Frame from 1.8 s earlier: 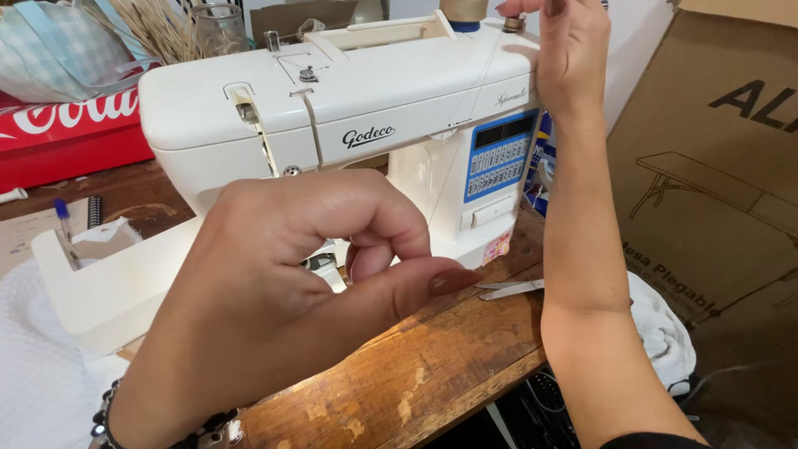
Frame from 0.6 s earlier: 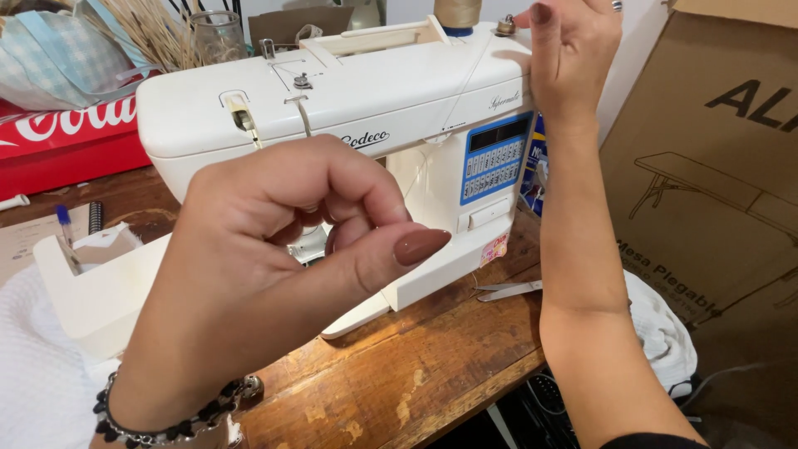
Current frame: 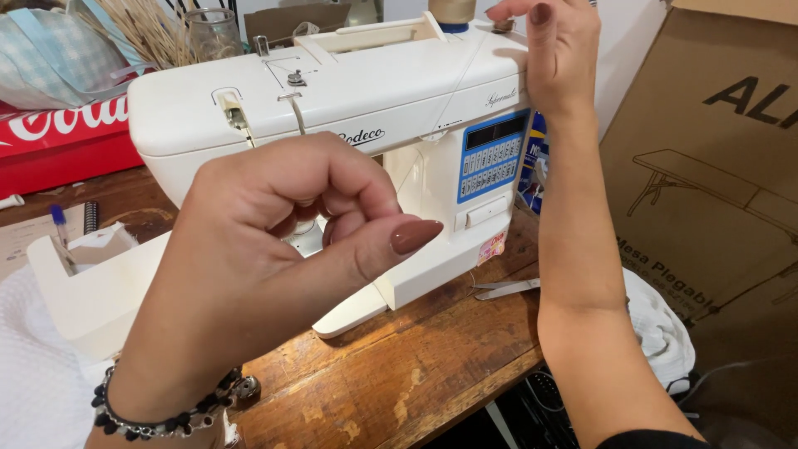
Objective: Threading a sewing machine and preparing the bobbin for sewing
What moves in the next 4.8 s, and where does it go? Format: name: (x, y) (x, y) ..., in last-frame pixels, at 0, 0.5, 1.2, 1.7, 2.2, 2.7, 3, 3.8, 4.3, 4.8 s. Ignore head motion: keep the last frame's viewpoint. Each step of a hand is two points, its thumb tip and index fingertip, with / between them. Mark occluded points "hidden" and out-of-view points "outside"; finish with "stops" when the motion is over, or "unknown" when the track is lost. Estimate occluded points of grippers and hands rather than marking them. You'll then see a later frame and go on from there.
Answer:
beige thread strand: (436, 127) (442, 150) (440, 152) (441, 149) (443, 150) (447, 160) (450, 156) (450, 161) (473, 112) hidden
left hand: (423, 229)/(386, 236) (434, 259)/(391, 275) (431, 265)/(388, 279) (433, 254)/(392, 269) (438, 256)/(397, 274) (452, 291)/(401, 299) (450, 271)/(401, 283) (443, 277)/(397, 288) (403, 201)/(395, 219) outside
right hand: (547, 6)/(494, 19) (546, 5)/(498, 13) (544, 2)/(517, 29) (546, 1)/(518, 27) (545, 1)/(513, 28) outside/(498, 18) outside/(515, 40) outside/(497, 16) (517, 22)/(506, 22) outside

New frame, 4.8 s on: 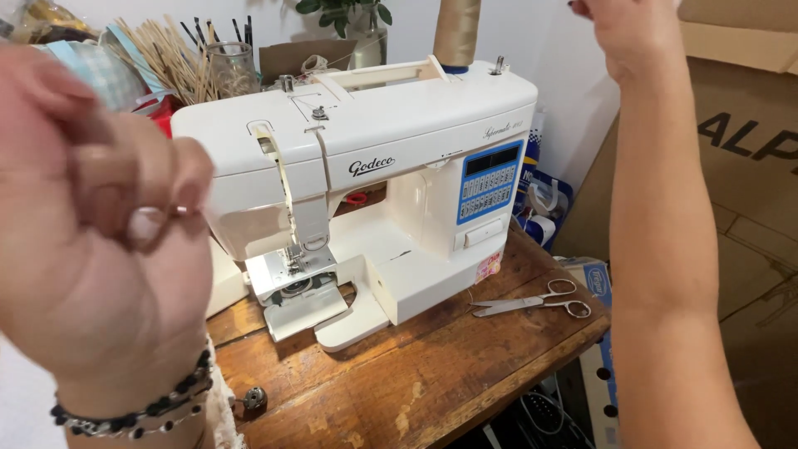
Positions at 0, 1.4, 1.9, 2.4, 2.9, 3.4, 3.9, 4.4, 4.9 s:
metal scissors: (534, 302) (534, 302) (534, 302) (534, 302) (534, 302) (534, 302) (534, 302) (534, 302) (525, 287)
metal bobbin with beige thread: hidden (499, 65) (493, 70) (492, 72) (477, 67) (480, 66) (482, 62) (485, 59) (487, 56)
beige thread strand: hidden hidden hidden (365, 55) (343, 49) (337, 45) stops
right hand: (555, 2)/outside (539, 46)/(533, 38) (499, 63)/(472, 40) (503, 45)/(490, 51) (496, 62)/(485, 68) (505, 54)/(506, 61) (531, 171)/(533, 173) (560, 291)/(538, 275) (570, 295)/(541, 280)

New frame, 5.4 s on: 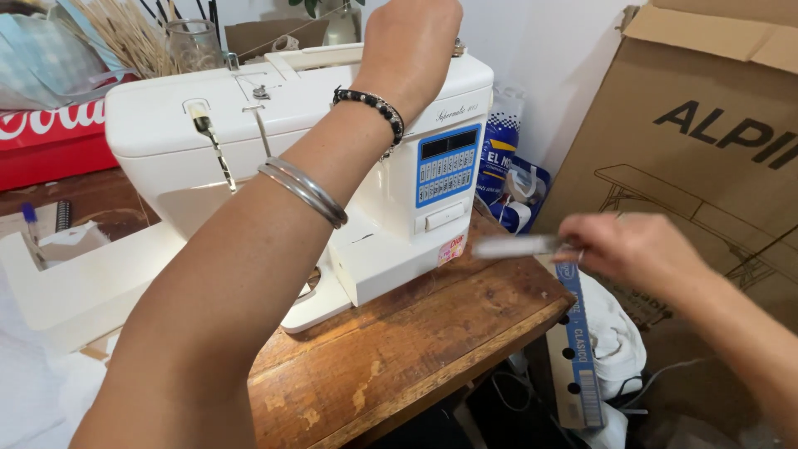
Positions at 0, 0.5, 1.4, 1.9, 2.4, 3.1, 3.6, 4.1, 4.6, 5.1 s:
metal scissors: (536, 246) (538, 67) (528, 56) (538, 265) (440, 287) stops
metal bobbin with beige thread: (459, 49) (459, 49) (459, 49) (459, 49) (459, 49) (459, 49) (444, 42) (446, 42) (442, 46) (438, 47)
beige thread strand: (287, 36) (284, 32) (276, 35) (222, 72) (118, 143) (306, 6) outside (390, 37) (367, 120) (329, 140)
left hand: (414, 45)/(431, 44) (409, 50)/(428, 48) (422, 22)/(440, 30) (414, 257)/(377, 267) (137, 122)/(135, 134) (251, 9)/(266, 36) (290, 44)/(270, 74) (356, 48)/(341, 93) (317, 190)/(304, 204) (288, 238)/(281, 257)
right hand: (565, 255)/(562, 234) (566, 103)/(615, 79) (569, 79)/(608, 55) (577, 293)/(569, 279) (473, 196)/(462, 185) outside outside/(431, 17) outside/(438, 33) outside/(459, 52) outside/(446, 28)

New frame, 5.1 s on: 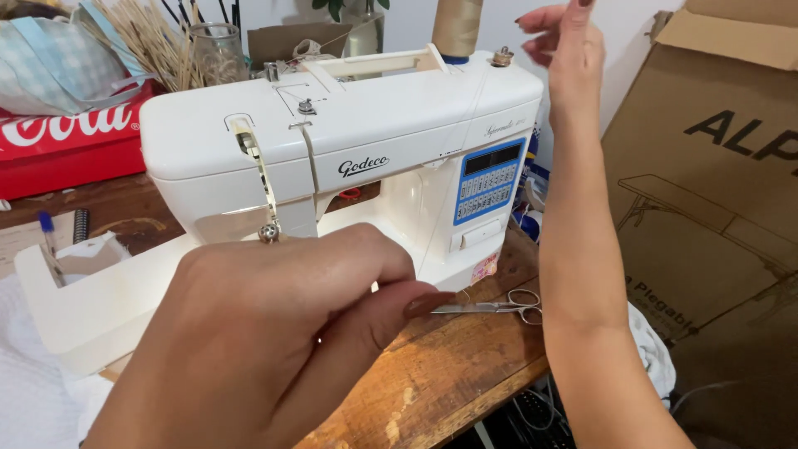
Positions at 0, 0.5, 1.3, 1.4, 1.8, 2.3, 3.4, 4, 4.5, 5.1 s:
beige thread strand: (451, 172) (462, 154) (455, 157) (457, 160) (454, 151) (444, 159) (449, 164) (447, 162) (449, 168) (459, 170)
left hand: (404, 285)/(390, 304) (425, 260)/(396, 287) (433, 255)/(401, 281) (433, 257)/(403, 284) (426, 254)/(392, 276) (425, 257)/(394, 283) (437, 264)/(410, 284) (440, 261)/(410, 284) (436, 283)/(405, 305) (449, 298)/(404, 319)
right hand: (569, 7)/(510, 37) (544, 56)/(536, 89) (584, 8)/(512, 45) (550, 25)/(492, 70) (598, 59)/(561, 75) (548, 30)/(513, 54) (540, 57)/(510, 56) (535, 57)/(503, 60) (530, 56)/(500, 59) (533, 54)/(497, 50)

